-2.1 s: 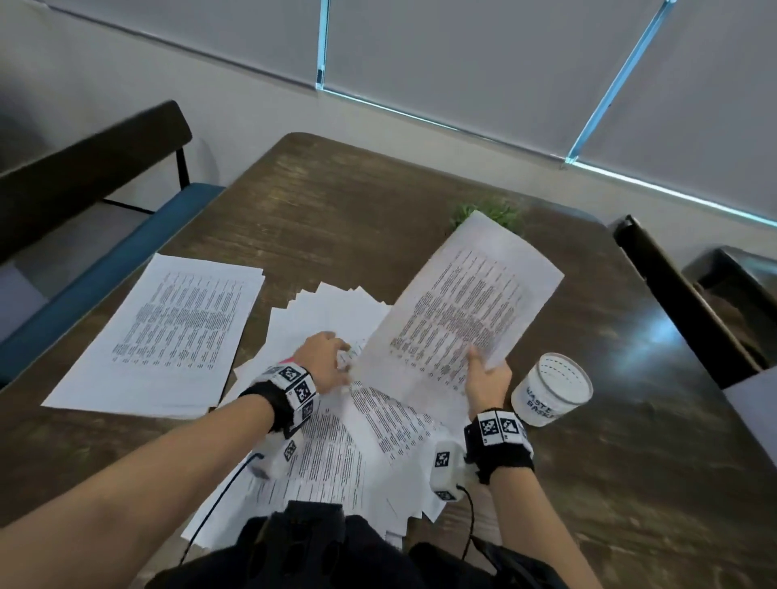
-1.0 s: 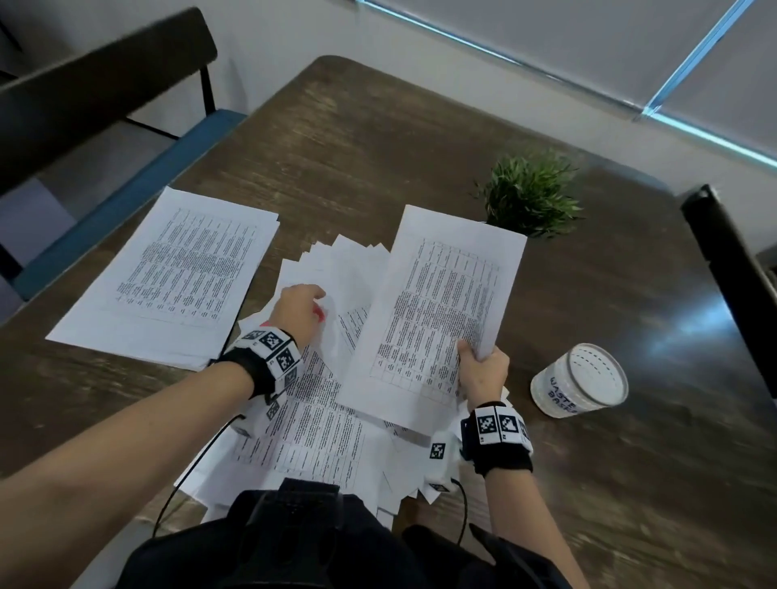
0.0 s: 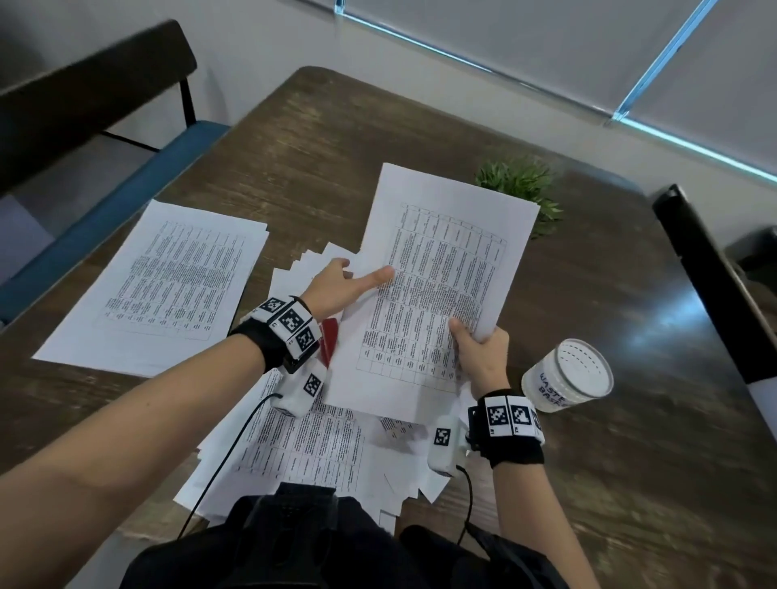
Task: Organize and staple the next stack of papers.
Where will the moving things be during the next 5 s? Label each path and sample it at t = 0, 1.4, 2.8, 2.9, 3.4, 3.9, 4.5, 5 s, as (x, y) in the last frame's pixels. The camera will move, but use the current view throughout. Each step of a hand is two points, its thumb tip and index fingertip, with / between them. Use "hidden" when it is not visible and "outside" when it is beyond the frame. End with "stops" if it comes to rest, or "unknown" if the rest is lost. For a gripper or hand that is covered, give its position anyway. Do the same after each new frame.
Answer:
first set of printed sheets: (431, 291) (300, 214) (382, 374) (379, 375) (378, 378) (373, 388) (334, 318) (353, 304)
red stapler: (329, 338) (368, 357) (544, 240) (535, 243) (528, 242) (505, 255) (443, 333) (439, 351)
left hand: (394, 267)/(357, 266) (279, 221)/(257, 210) (385, 348)/(358, 332) (383, 352)/(357, 335) (379, 348)/(361, 334) (368, 355)/(357, 342) (312, 285)/(311, 273) (299, 328)/(292, 319)
right hand: (452, 321)/(455, 321) (387, 346)/(371, 342) (566, 199)/(546, 213) (555, 196)/(530, 213) (549, 197)/(515, 222) (524, 210)/(493, 234) (440, 321)/(446, 337) (403, 305)/(407, 300)

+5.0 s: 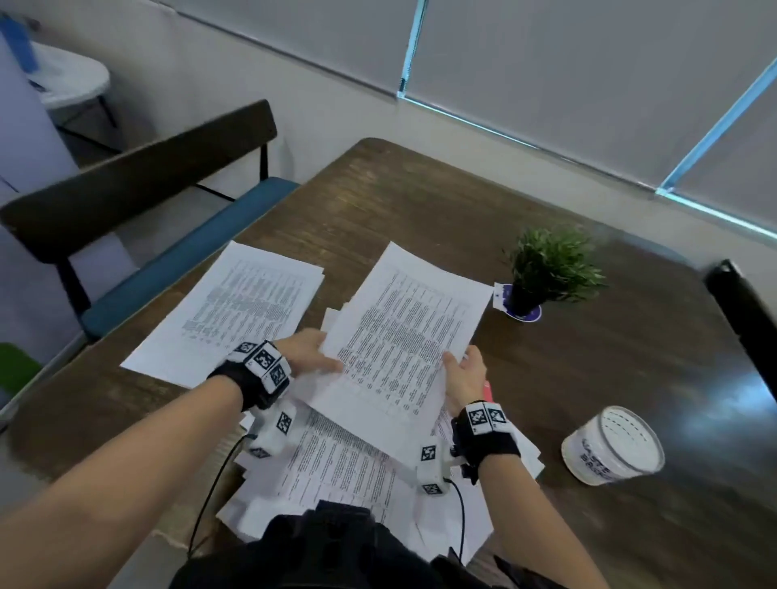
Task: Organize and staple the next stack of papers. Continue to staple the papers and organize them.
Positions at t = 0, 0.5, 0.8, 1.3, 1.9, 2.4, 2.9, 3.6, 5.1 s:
first set of printed sheets: (398, 346) (270, 305) (257, 315) (253, 313) (233, 311) stops
red stapler: (487, 392) (487, 392) (487, 392) (487, 392) (487, 392) (487, 392) (479, 393) (379, 385) (360, 428)
fanned pile of printed papers: (364, 461) (364, 461) (364, 461) (364, 461) (364, 461) (364, 461) (385, 409) (364, 424) (376, 434)
left hand: (346, 364)/(339, 356) (209, 306)/(210, 297) (207, 348)/(169, 335) (203, 344)/(192, 324) (287, 362)/(253, 331) (356, 376)/(351, 356) (368, 392)/(349, 375) (332, 396)/(318, 378) (332, 457)/(340, 414)
right hand: (443, 353)/(447, 348) (424, 377)/(423, 373) (426, 378)/(425, 372) (401, 386)/(419, 367) (402, 405)/(418, 376) (408, 401)/(417, 384) (468, 398)/(477, 390) (386, 401)/(384, 373) (366, 429)/(384, 419)

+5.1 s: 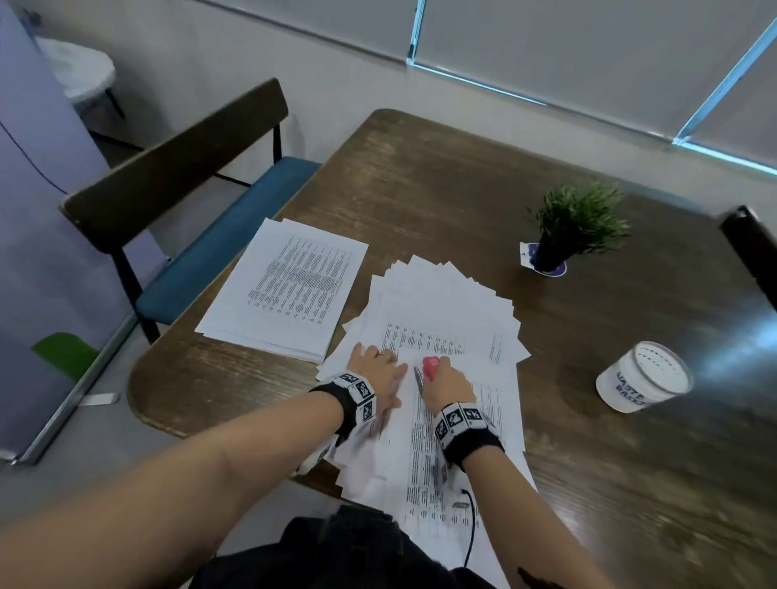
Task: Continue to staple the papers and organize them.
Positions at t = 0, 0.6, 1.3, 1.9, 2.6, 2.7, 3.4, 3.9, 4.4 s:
red stapler: (430, 370) (427, 363) (426, 357) (430, 345) (439, 340) (447, 335) (454, 315) (456, 314) (486, 322)
fanned pile of printed papers: (431, 383) (431, 366) stops
left hand: (400, 401)/(401, 366) (401, 399)/(401, 366) (402, 401)/(393, 372) (403, 403)/(392, 373) (414, 376)/(405, 349) (416, 380)/(406, 344) (417, 373)/(406, 337) (445, 327)/(435, 325) (411, 320)/(413, 317)
right hand: (427, 376)/(440, 368) (423, 366)/(433, 361) (417, 357)/(434, 360) (422, 343)/(438, 350) (454, 329)/(450, 346) (444, 330)/(452, 345) (460, 325)/(457, 319) (452, 327)/(455, 313) (482, 332)/(488, 333)

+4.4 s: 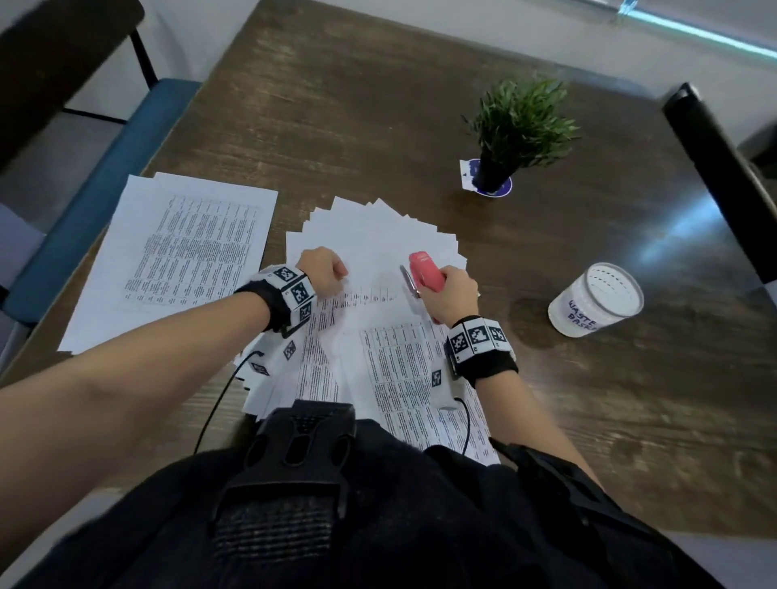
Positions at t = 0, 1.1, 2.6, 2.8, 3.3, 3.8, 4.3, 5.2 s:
red stapler: (425, 273) (425, 332) (409, 308) (407, 293) (418, 294) (407, 289) (418, 276) (436, 284)
left hand: (341, 283)/(344, 278) (358, 348)/(347, 317) (392, 342)/(385, 350) (395, 344)/(391, 345) (383, 294)/(381, 292) (393, 293)/(395, 290) (331, 251)/(337, 254) (328, 278)/(334, 282)
right hand: (423, 284)/(430, 282) (426, 347)/(437, 335) (405, 312)/(424, 311) (400, 294)/(421, 296) (409, 296)/(426, 300) (425, 272)/(423, 298) (412, 285)/(431, 277) (369, 272)/(366, 273)

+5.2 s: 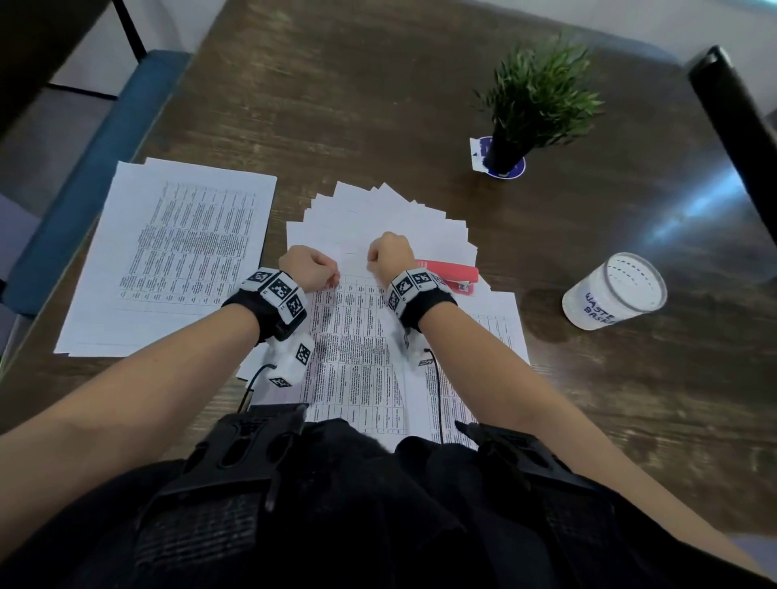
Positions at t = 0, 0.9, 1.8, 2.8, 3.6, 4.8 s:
second set of printed sheets: hidden (482, 400) (482, 400) (482, 400) (482, 400) (527, 343)
small white waste basket cup: (614, 291) (614, 291) (614, 291) (614, 291) (591, 276) (594, 278)
left hand: (332, 271)/(338, 275) (463, 323)/(466, 325) (577, 319)/(578, 317) (667, 259)/(674, 255) (446, 347)/(409, 310) (489, 290)/(478, 289)
right hand: (374, 263)/(372, 264) (588, 323)/(579, 320) (680, 259)/(680, 265) (689, 284)/(674, 280) (609, 304)/(611, 287) (559, 317)/(564, 308)

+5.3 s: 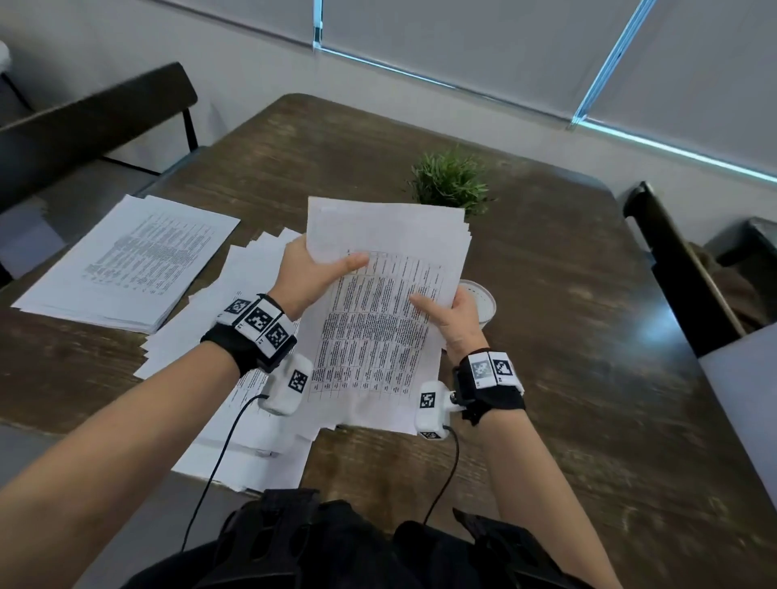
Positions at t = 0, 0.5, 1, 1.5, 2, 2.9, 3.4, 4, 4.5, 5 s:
red stapler: (345, 295) (345, 295) (345, 295) (345, 295) (345, 295) (350, 294) (349, 286) (328, 184) (303, 189) (310, 193)
second set of printed sheets: (379, 316) (410, 270) (431, 277) (454, 294) (452, 311) (227, 234) (172, 284) (154, 276) (149, 274) (142, 279)
left hand: (364, 257)/(351, 240) (385, 217)/(378, 211) (405, 223)/(385, 206) (427, 255)/(419, 240) (427, 273)/(421, 259) (233, 236)/(218, 231) (207, 290)/(190, 287) (232, 295)/(200, 280) (234, 297)/(211, 285) (230, 297)/(197, 284)
right hand: (409, 302)/(421, 284) (441, 264)/(455, 248) (453, 282)/(469, 266) (487, 284)/(506, 271) (474, 307)/(489, 292) (357, 273)/(363, 267) (347, 295)/(367, 289) (321, 174)/(337, 177) (302, 175)/(302, 190) (304, 184)/(309, 197)

